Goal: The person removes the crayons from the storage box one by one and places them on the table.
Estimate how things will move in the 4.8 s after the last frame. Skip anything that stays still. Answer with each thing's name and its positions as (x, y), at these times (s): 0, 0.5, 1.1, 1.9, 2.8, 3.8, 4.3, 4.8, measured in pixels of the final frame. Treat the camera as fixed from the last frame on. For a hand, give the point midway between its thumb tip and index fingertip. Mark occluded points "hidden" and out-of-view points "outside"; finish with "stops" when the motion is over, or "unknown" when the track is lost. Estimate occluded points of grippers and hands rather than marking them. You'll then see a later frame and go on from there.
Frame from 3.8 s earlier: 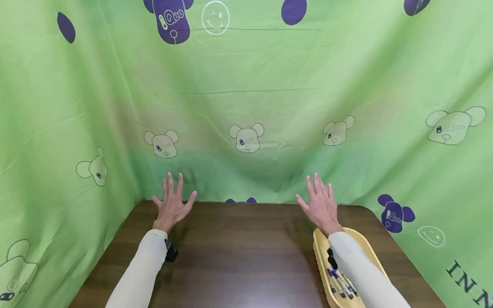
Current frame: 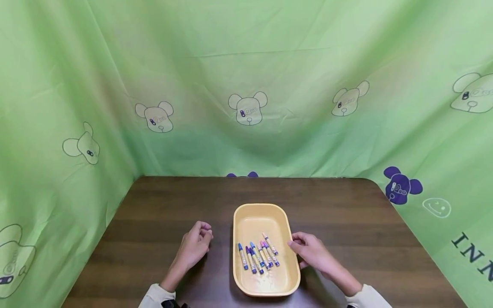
left hand: (224, 231) (242, 230) (259, 247) (265, 256) (264, 250) stops

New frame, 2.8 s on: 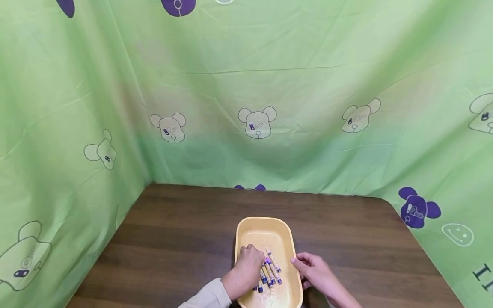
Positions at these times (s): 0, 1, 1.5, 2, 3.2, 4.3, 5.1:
blue crayon: hidden hidden hidden hidden (239, 259) (184, 262) (176, 264)
left hand: (267, 263) (267, 265) (268, 266) (268, 265) (255, 247) (200, 250) (191, 257)
right hand: (304, 260) (304, 263) (304, 265) (303, 265) (303, 266) (311, 267) (311, 267)

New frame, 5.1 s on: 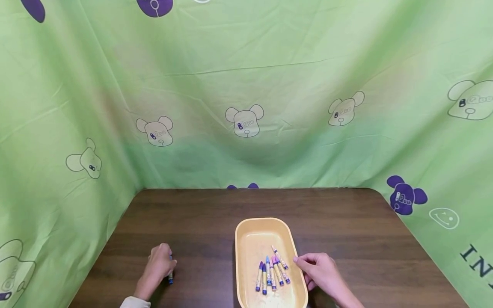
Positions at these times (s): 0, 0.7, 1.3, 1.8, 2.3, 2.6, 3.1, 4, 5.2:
left hand: (185, 261) (194, 241) (232, 239) (247, 244) (252, 248) (262, 249) (274, 258) (273, 276) (273, 271)

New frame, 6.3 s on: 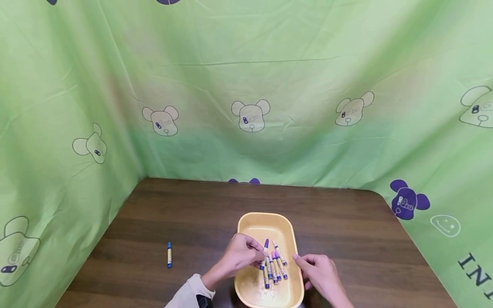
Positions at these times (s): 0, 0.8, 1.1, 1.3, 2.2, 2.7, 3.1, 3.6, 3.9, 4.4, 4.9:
purple crayon: (264, 254) (236, 248) (223, 248) (217, 248) (195, 248) (187, 253) (185, 254) stops
left hand: (277, 256) (250, 248) (238, 247) (231, 247) (209, 249) (201, 253) (198, 255) (197, 257) (199, 258) (200, 257) (206, 245)

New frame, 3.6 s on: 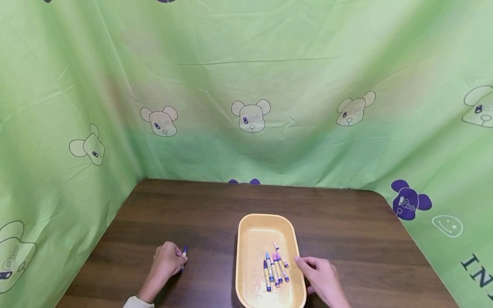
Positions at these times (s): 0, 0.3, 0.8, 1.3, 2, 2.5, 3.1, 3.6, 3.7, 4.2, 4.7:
left hand: (197, 259) (198, 260) (200, 260) (206, 247) (227, 246) (238, 246) (256, 246) (267, 250) (269, 251) (272, 265) (270, 271)

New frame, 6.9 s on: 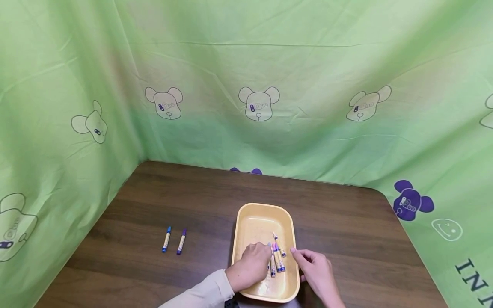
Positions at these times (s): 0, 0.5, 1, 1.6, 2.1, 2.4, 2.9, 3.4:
dark blue crayon: hidden hidden (264, 249) (258, 243) (242, 235) (229, 236) (206, 240) (193, 242)
left hand: (274, 263) (271, 262) (272, 256) (271, 249) (255, 240) (244, 239) (219, 243) (207, 244)

